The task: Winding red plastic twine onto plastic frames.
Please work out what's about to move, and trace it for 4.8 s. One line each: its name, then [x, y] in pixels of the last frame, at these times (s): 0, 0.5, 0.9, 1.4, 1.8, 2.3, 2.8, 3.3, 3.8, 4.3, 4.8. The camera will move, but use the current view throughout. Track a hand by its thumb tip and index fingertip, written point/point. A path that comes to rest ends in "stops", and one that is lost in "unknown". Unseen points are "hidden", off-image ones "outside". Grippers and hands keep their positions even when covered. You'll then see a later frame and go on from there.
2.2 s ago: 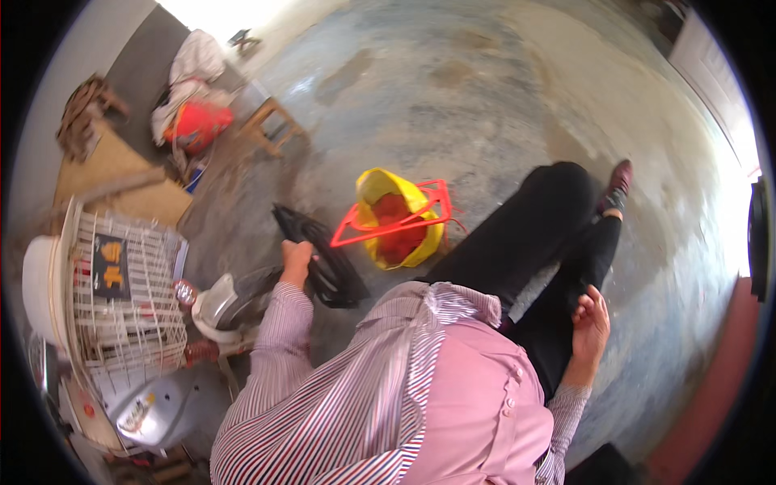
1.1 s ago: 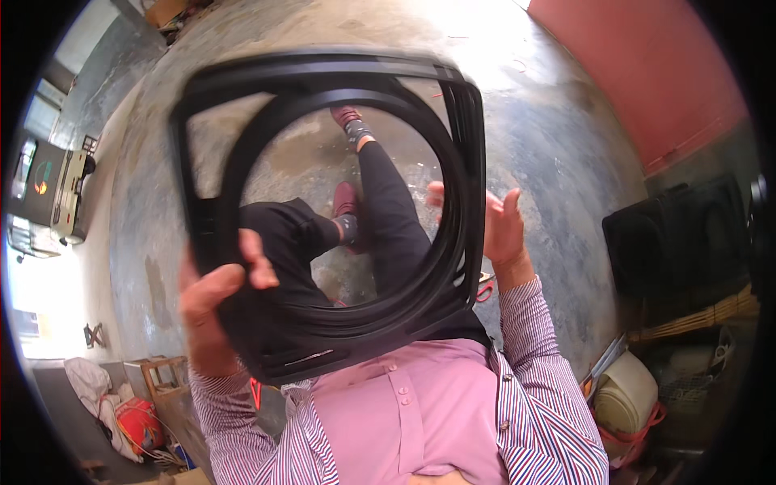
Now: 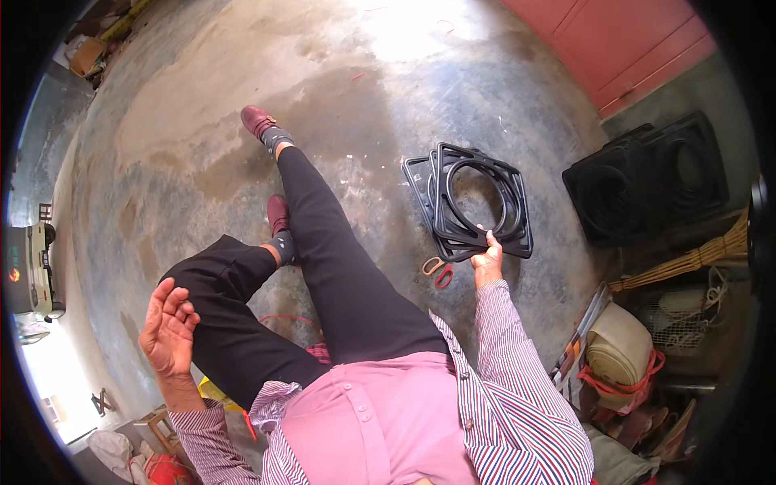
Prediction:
stack of black plastic frames: [480, 202] [467, 194] [460, 196] stops
red plastic frame: [250, 424] [250, 424] [250, 424] [250, 424] [223, 405] [179, 436] [208, 483] [238, 470] [255, 465] [269, 458] [260, 456]
left hand: [157, 310]/[170, 277] [144, 325]/[155, 297] [153, 373]/[158, 355] [233, 422]/[228, 425] [260, 376]/[249, 378] [211, 409]/[208, 417] [238, 467]/[240, 477] [288, 450]/[285, 456] [300, 438]/[301, 439] [311, 428]/[313, 429] [292, 303]/[294, 302]
right hand: [491, 228]/[483, 225] [474, 225]/[465, 226] [485, 223]/[473, 235] [480, 199]/[477, 206] [459, 193]/[457, 195] [467, 199]/[463, 201] [458, 201]/[453, 202] [460, 203]/[455, 205] [459, 210]/[453, 211] [460, 218]/[456, 220] [466, 233]/[462, 235]

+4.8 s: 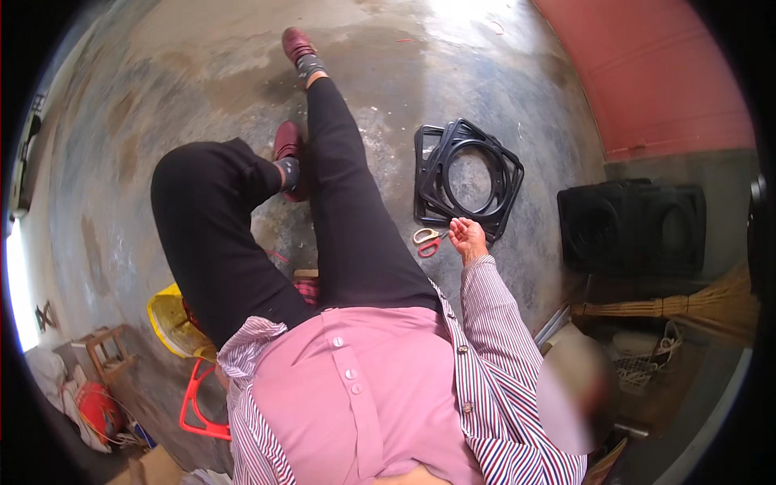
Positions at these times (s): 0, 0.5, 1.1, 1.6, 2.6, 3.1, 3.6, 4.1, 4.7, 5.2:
single black plastic frame: hidden hidden hidden [458, 195] [430, 125] [396, 144] [389, 148] [350, 191] [388, 150] [388, 150]
large red twine bundle: hidden hidden hidden hidden [210, 310] [208, 308] [193, 318] [131, 306] [281, 272] [323, 228]
left hand: [275, 238]/[276, 238] [345, 128]/[343, 130] [343, 123]/[340, 126] [263, 288]/[264, 289] [221, 295]/[218, 299] [199, 315]/[197, 314] [181, 326]/[174, 324] [122, 340]/[110, 338] [240, 248]/[230, 234] [258, 191]/[273, 195]
right hand: [463, 217]/[459, 218] [448, 217]/[466, 207] [449, 229]/[454, 208] [434, 234]/[444, 215] [396, 149]/[394, 143] [358, 184]/[361, 173] [355, 193]/[363, 180] [330, 254]/[336, 222] [330, 220]/[313, 194] [344, 246]/[319, 211]

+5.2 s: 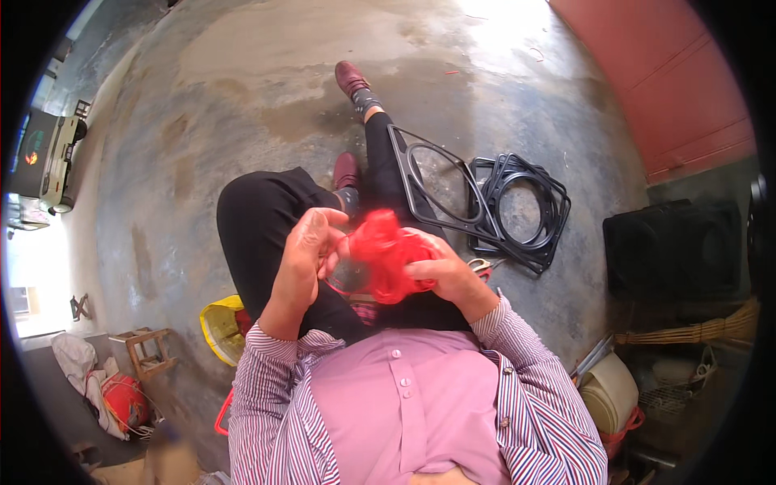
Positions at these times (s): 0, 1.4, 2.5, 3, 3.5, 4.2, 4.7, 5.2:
large red twine bundle: [386, 255] [348, 236] [282, 214] [237, 201] [237, 211] [306, 216] [324, 224] [304, 220]
left hand: [328, 219]/[340, 223] [369, 230]/[351, 224] [307, 204]/[296, 204] [250, 186]/[249, 191] [249, 202]/[245, 202] [326, 204]/[315, 199] [344, 214]/[335, 210] [322, 209]/[314, 205]
right hand: [405, 271]/[382, 239] [482, 292]/[480, 292] [470, 277]/[470, 277] [387, 139]/[389, 140] [386, 136]/[387, 138] [464, 294]/[463, 295] [452, 332]/[451, 333] [455, 321]/[453, 323]

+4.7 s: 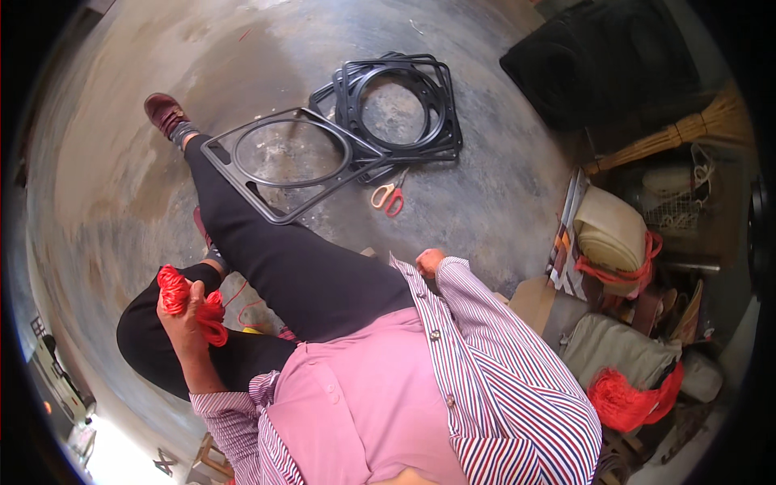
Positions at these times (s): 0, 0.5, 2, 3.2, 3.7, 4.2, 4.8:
single black plastic frame: [292, 156] [292, 156] [293, 140] [233, 281] [242, 295] stops
large red twine bundle: [192, 306] [193, 299] [232, 333] [241, 468] [255, 426] [266, 381] [263, 407]
left hand: [198, 283]/[191, 287] [197, 278]/[189, 281] [240, 314]/[230, 315] [225, 460]/[225, 463] [242, 415]/[239, 418] [254, 371]/[253, 370] [250, 396]/[235, 393]
right hand: [413, 263]/[413, 264] [407, 253]/[407, 255] [326, 174]/[321, 181] [359, 281]/[340, 272] [350, 297]/[337, 285] [336, 308]/[326, 297] [336, 321]/[330, 313]

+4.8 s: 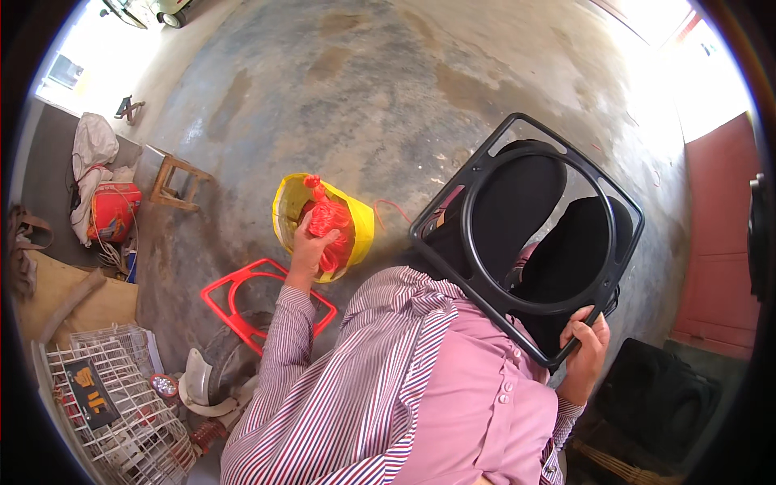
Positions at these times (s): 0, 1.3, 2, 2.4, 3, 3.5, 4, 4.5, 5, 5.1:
single black plastic frame: [533, 235] [496, 198] stops
large red twine bundle: [326, 250] [505, 304] [504, 283] stops
red twine bundle with yellow band: [326, 210] [587, 227] [569, 229] [581, 217] [590, 238] [592, 241] [593, 244] [603, 225] stops
left hand: [338, 232]/[328, 211] [512, 321]/[539, 284] [564, 241]/[565, 227] [545, 203]/[559, 183] [579, 246]/[573, 237] [594, 263]/[577, 246] [591, 250]/[591, 233] [617, 226]/[611, 216] [603, 213]/[601, 213] [605, 211]/[604, 212]
right hand: [579, 319]/[575, 313] [609, 234]/[604, 214] [585, 240]/[587, 219] [612, 238]/[610, 230] [611, 241]/[608, 232] [612, 242]/[610, 234] [617, 243]/[617, 235] [620, 222]/[595, 208] [608, 229]/[581, 221] [597, 228]/[572, 230]

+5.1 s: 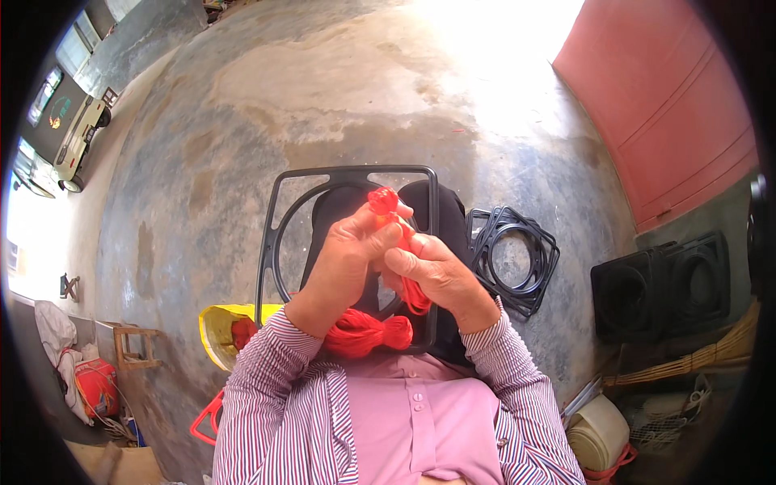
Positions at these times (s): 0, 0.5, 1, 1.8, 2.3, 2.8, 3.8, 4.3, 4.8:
red twine bundle with yellow band: [399, 246] [370, 235] [373, 251] [351, 252] [329, 245] [358, 255] [387, 268] [373, 248] [380, 254]
left hand: [396, 229]/[406, 225] [340, 203]/[366, 205] [358, 216]/[383, 227] [341, 217]/[361, 235] [309, 206]/[327, 225] [345, 229]/[352, 224] [375, 276]/[368, 243] [366, 262]/[362, 252] [376, 271]/[371, 258]
right hand: [388, 254]/[379, 264] [418, 252]/[398, 249] [393, 271]/[392, 261] [365, 271]/[373, 266] [394, 246]/[395, 243] [367, 269]/[374, 261] [381, 277]/[381, 257] [381, 267]/[388, 261] [397, 261]/[400, 256]

